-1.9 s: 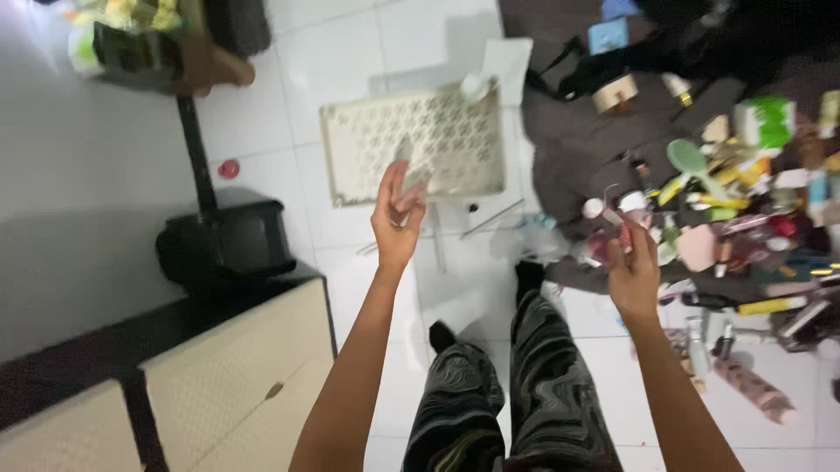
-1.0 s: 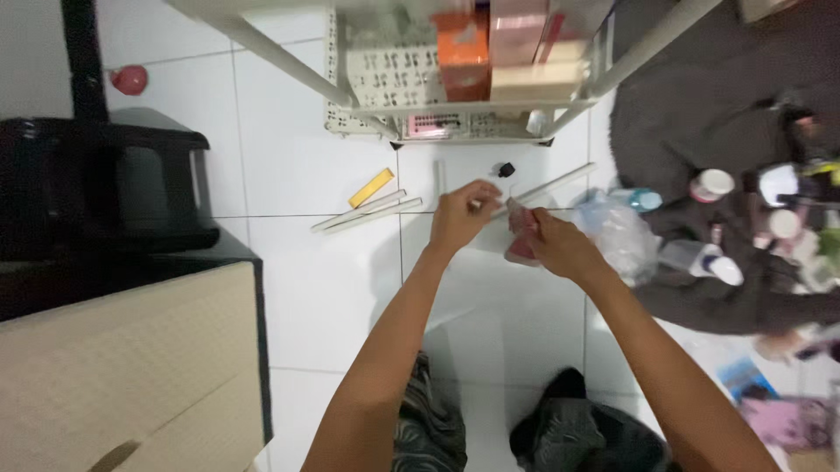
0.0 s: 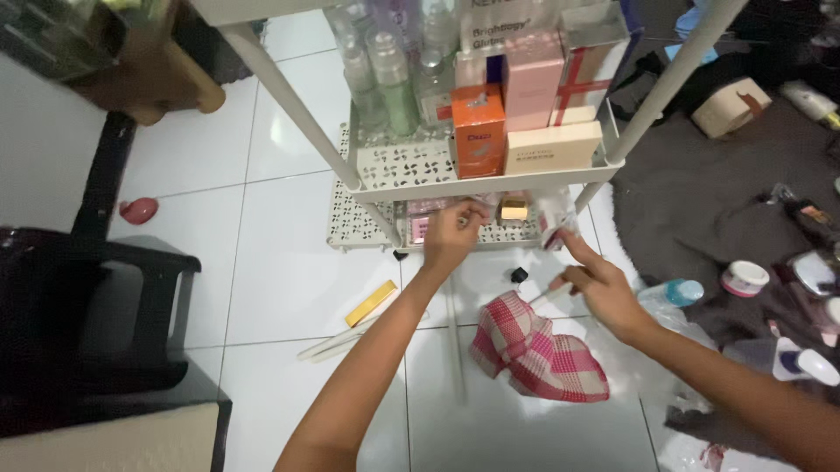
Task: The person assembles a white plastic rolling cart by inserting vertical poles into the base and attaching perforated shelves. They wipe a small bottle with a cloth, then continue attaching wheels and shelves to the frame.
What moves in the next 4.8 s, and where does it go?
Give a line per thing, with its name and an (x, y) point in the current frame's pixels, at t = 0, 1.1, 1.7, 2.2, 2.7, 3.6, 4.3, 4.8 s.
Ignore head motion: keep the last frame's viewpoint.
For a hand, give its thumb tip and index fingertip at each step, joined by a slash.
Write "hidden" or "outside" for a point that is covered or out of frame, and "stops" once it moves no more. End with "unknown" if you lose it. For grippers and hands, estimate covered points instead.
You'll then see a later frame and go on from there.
clear plastic pouch with pink label: (554, 219) (603, 288) (607, 313) (611, 288) (623, 290) (625, 297) (626, 287) (613, 274)
left hand: (483, 213)/(484, 209) (568, 284)/(550, 267) (583, 314)/(583, 320) (578, 274)/(584, 279) (591, 272)/(591, 278) (588, 272)/(583, 278) (604, 323)/(586, 237) (573, 287)/(581, 221)
right hand: (572, 273)/(564, 229) (598, 300)/(602, 301) (590, 335)/(596, 337) (596, 287)/(600, 292) (597, 289)/(597, 289) (600, 282)/(608, 271) (617, 273)/(631, 265) (627, 278)/(602, 266)

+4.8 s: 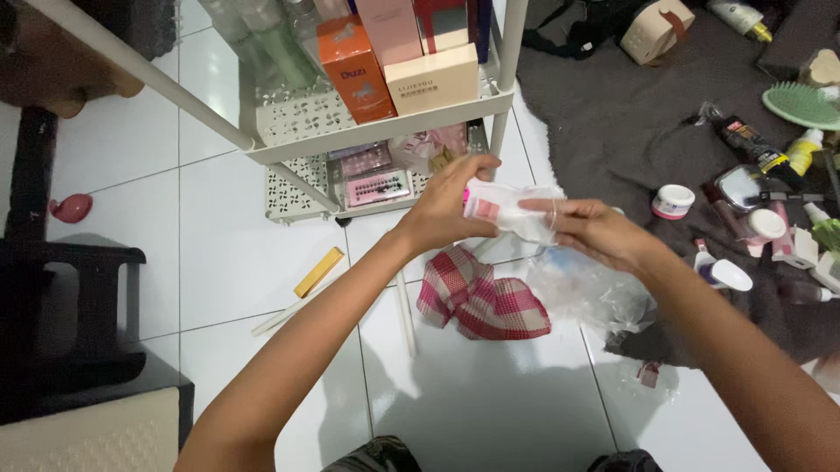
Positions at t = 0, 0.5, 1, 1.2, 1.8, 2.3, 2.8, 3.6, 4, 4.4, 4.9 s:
white plastic rolling cart: (381, 96) (381, 96) (381, 96) (381, 96) (381, 96) (375, 108) (387, 101) (367, 94) (362, 93) (379, 90) (410, 82)
clear plastic pouch with pink label: (509, 211) (509, 220) (500, 218) (506, 264) (492, 274) stops
small white glue bottle with pink label: (490, 210) (501, 216) (558, 191) (589, 185) hidden hidden hidden (527, 93) (415, 165) (448, 125) (504, 112)
white glue cap with brush: hidden hidden (581, 179) (611, 171) hidden hidden hidden hidden hidden hidden hidden
left hand: (492, 232)/(493, 165) (494, 229)/(497, 201) (481, 235)/(475, 206) (488, 281)/(478, 247) (376, 234)/(379, 231) (302, 201)/(311, 186) (325, 203)/(325, 192) (369, 219)/(371, 208) (420, 207)/(413, 198) (409, 196)/(409, 189) (386, 205)/(378, 184)
right hand: (548, 218)/(527, 210) (537, 238)/(528, 223) (596, 185)/(589, 180) (619, 169)/(609, 167) (460, 248)/(448, 221) (503, 190)/(515, 189) (503, 129)/(511, 122) (493, 83)/(505, 76) (375, 162)/(385, 136) (418, 120)/(428, 109) (475, 105)/(478, 91)

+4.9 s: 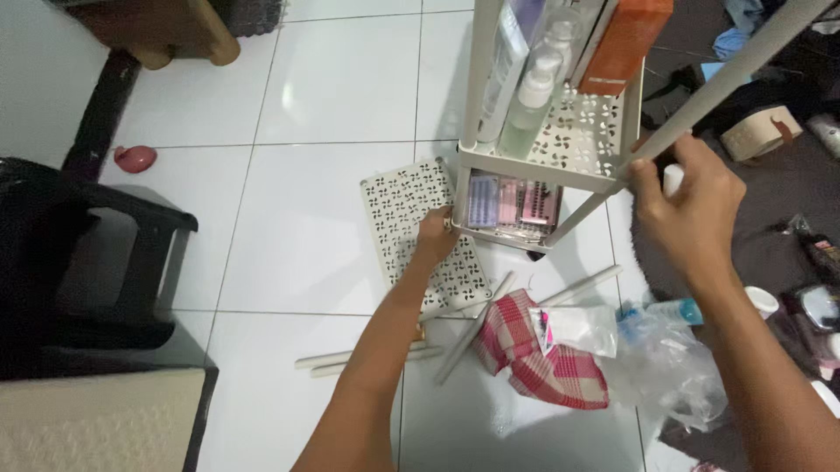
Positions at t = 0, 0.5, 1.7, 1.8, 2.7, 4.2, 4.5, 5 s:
white plastic rolling cart: (551, 125) (564, 117) (585, 110) (588, 112) (600, 101) (605, 104) (604, 108) (601, 110)
small white glue bottle with pink label: (672, 178) (694, 155) (735, 141) (739, 140) (781, 89) (776, 99) (773, 108) (752, 166)
white perforated shelf panel: (417, 236) (417, 236) (441, 220) (442, 219) (425, 186) (416, 181) stops
left hand: (457, 228)/(453, 207) (487, 227)/(472, 211) (493, 246)/(472, 192) (491, 245)/(472, 193) (455, 228)/(464, 192) (499, 220)/(506, 229) (494, 218)/(504, 231) (491, 217)/(504, 229)
right hand: (641, 165)/(647, 153) (662, 134)/(666, 123) (706, 122)/(708, 112) (707, 123)/(705, 113) (764, 87)/(750, 78) (742, 79)/(739, 75) (737, 90)/(742, 79) (730, 171)/(748, 154)

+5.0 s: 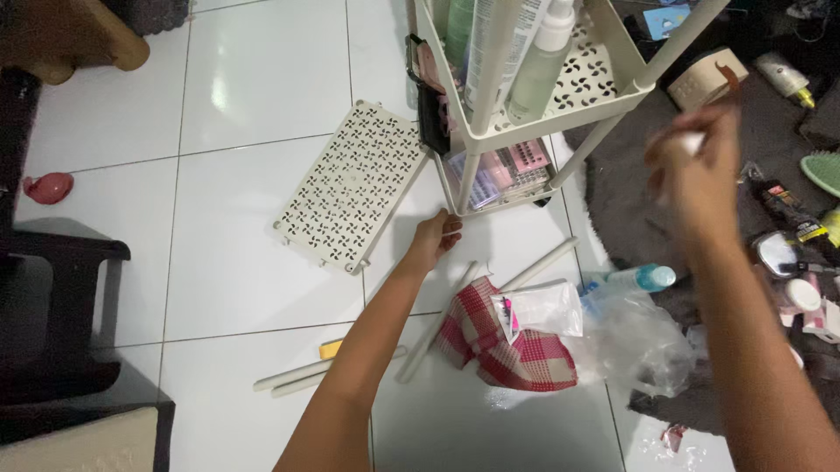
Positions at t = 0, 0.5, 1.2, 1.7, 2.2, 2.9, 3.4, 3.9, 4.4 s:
small white glue bottle with pink label: (686, 144) (518, 251) (490, 253) (465, 269) (469, 261) (466, 230) (461, 239) (459, 238) (447, 244)
white glue cap with brush: hidden hidden hidden hidden hidden (481, 228) (474, 241) (473, 240) (460, 242)
left hand: (443, 210)/(458, 221) (446, 218)/(461, 227) (493, 258)/(490, 250) (466, 276)/(471, 263) (469, 269)/(471, 257) (460, 226)/(466, 227) (455, 235)/(457, 240) (456, 233)/(457, 237) (450, 233)/(448, 249)
right hand: (666, 150)/(682, 131) (502, 265)/(506, 248) (513, 246)/(511, 242) (478, 269)/(491, 273) (480, 264)/(484, 277) (482, 217)/(486, 229) (464, 246)/(474, 237) (464, 248)/(475, 236) (469, 247)/(463, 235)

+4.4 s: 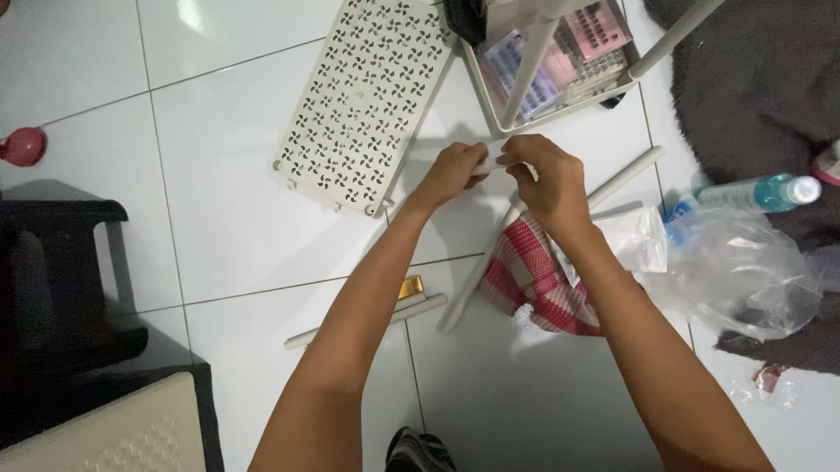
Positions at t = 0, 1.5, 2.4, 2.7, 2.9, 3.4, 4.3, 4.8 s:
white plastic rolling cart: (558, 50) (561, 50) (564, 51) (576, 29) stops
small white glue bottle with pink label: (482, 165) (469, 107) (467, 107) (463, 110) (460, 112) (478, 145) (558, 171) (568, 168)
white glue cap with brush: (499, 161) (504, 166) (508, 151) (506, 154) (506, 158) (568, 186) (679, 165) (687, 174)
left hand: (483, 150)/(481, 171) (492, 107)/(494, 119) (492, 108)/(465, 132) (486, 109)/(459, 132) (483, 112)/(458, 135) (509, 154)/(492, 141) (564, 200)/(555, 175) (580, 184)/(562, 172)
right hand: (511, 166)/(504, 152) (510, 161)/(507, 165) (511, 151)/(512, 149) (508, 154)/(509, 151) (506, 158)/(509, 154) (569, 190)/(575, 189) (685, 164)/(686, 164) (685, 174)/(690, 164)

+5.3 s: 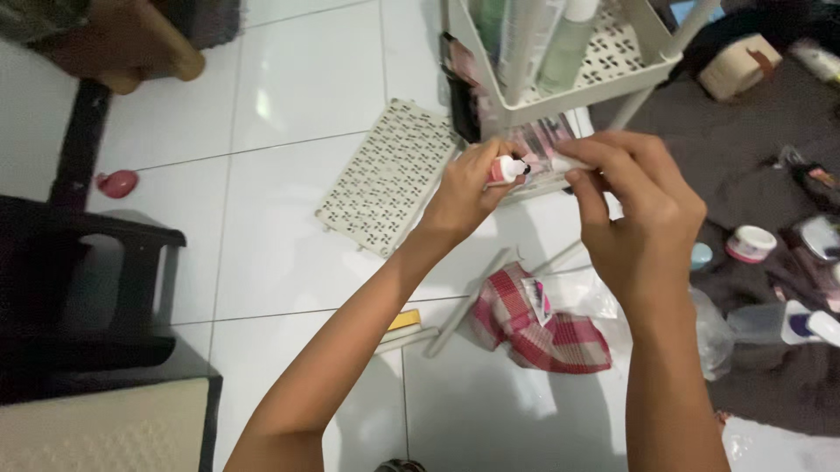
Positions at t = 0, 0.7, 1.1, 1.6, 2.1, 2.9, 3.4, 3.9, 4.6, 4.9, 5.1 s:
small white glue bottle with pink label: (504, 169) (429, 142) hidden hidden hidden hidden hidden hidden hidden hidden hidden
white glue cap with brush: (567, 163) (449, 125) hidden hidden hidden hidden hidden hidden hidden hidden hidden
black caster wheel: (524, 169) (552, 29) hidden hidden hidden hidden hidden hidden hidden hidden hidden
left hand: (520, 181)/(513, 153) (466, 158)/(437, 133) unknown
right hand: (571, 166)/(570, 147) (453, 129)/(441, 93) unknown

